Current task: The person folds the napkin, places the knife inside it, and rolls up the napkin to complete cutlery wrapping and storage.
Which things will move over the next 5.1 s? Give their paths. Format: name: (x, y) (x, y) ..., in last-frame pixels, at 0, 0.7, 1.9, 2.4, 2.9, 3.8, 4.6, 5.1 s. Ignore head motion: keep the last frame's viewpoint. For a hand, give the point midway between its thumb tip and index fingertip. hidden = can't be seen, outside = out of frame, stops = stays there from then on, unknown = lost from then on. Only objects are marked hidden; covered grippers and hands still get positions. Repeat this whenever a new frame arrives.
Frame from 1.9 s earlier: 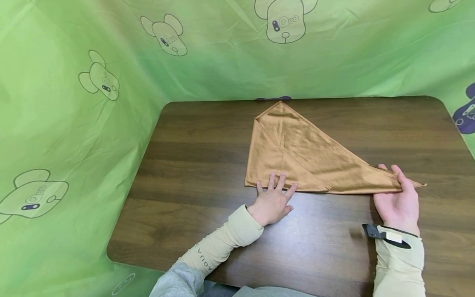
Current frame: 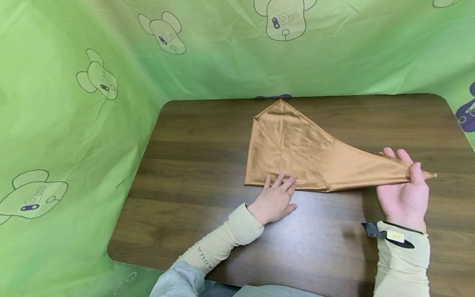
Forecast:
golden-brown satin napkin: (304, 153) (302, 153) (297, 152) (293, 152) (289, 151) (284, 150) stops
left hand: (303, 196) (289, 191) (278, 189) unknown
right hand: (421, 158) (410, 147) (375, 139) (357, 138) (344, 138) (320, 142) (309, 145) (291, 150)

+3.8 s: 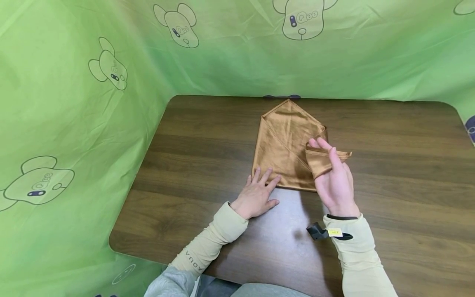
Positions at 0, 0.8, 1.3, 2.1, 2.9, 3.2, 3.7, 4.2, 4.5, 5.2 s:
left hand: (285, 190) (270, 184) (262, 184) unknown
right hand: (333, 143) (320, 146) (301, 151) (274, 162) (266, 167) (268, 165) (330, 170) (334, 181) (329, 184) (320, 182)

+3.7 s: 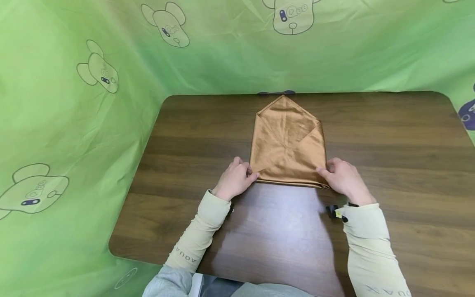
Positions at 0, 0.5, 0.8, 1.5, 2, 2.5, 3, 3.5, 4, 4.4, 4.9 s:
left hand: (259, 176) (258, 176) (257, 176) (254, 178) (255, 176) (274, 180) (267, 183) (263, 179) (258, 177) (256, 179) (257, 175)
right hand: (326, 165) (330, 176) (326, 179) (317, 178) (316, 179) (317, 181) (324, 187) (328, 185) (327, 185) (328, 185) (330, 182)

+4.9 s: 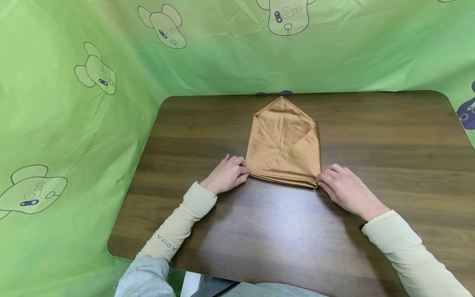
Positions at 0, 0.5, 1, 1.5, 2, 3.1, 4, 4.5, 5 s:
right hand: (325, 185) (325, 177) (323, 175) (315, 180) (315, 177) (315, 177) stops

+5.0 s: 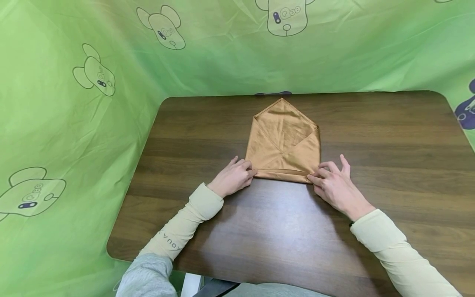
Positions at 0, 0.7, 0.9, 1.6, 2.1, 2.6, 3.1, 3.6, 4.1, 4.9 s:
left hand: (258, 176) (256, 172) (255, 172) (255, 170) (254, 169) (254, 170) (256, 165) (257, 167) (261, 175) (260, 169)
right hand: (318, 182) (318, 180) (318, 179) (320, 176) (320, 174) (318, 174) (317, 172) (318, 173) (316, 179) (315, 176)

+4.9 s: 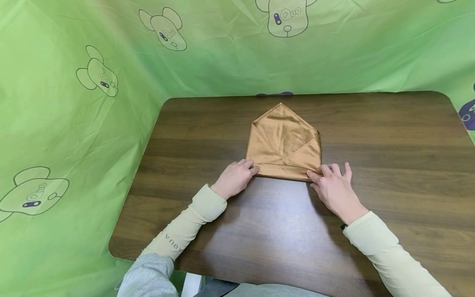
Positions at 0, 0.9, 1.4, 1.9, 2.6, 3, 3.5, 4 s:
left hand: (260, 172) (259, 172) (253, 169) (253, 168) (249, 171) (249, 168) (249, 166) (261, 172)

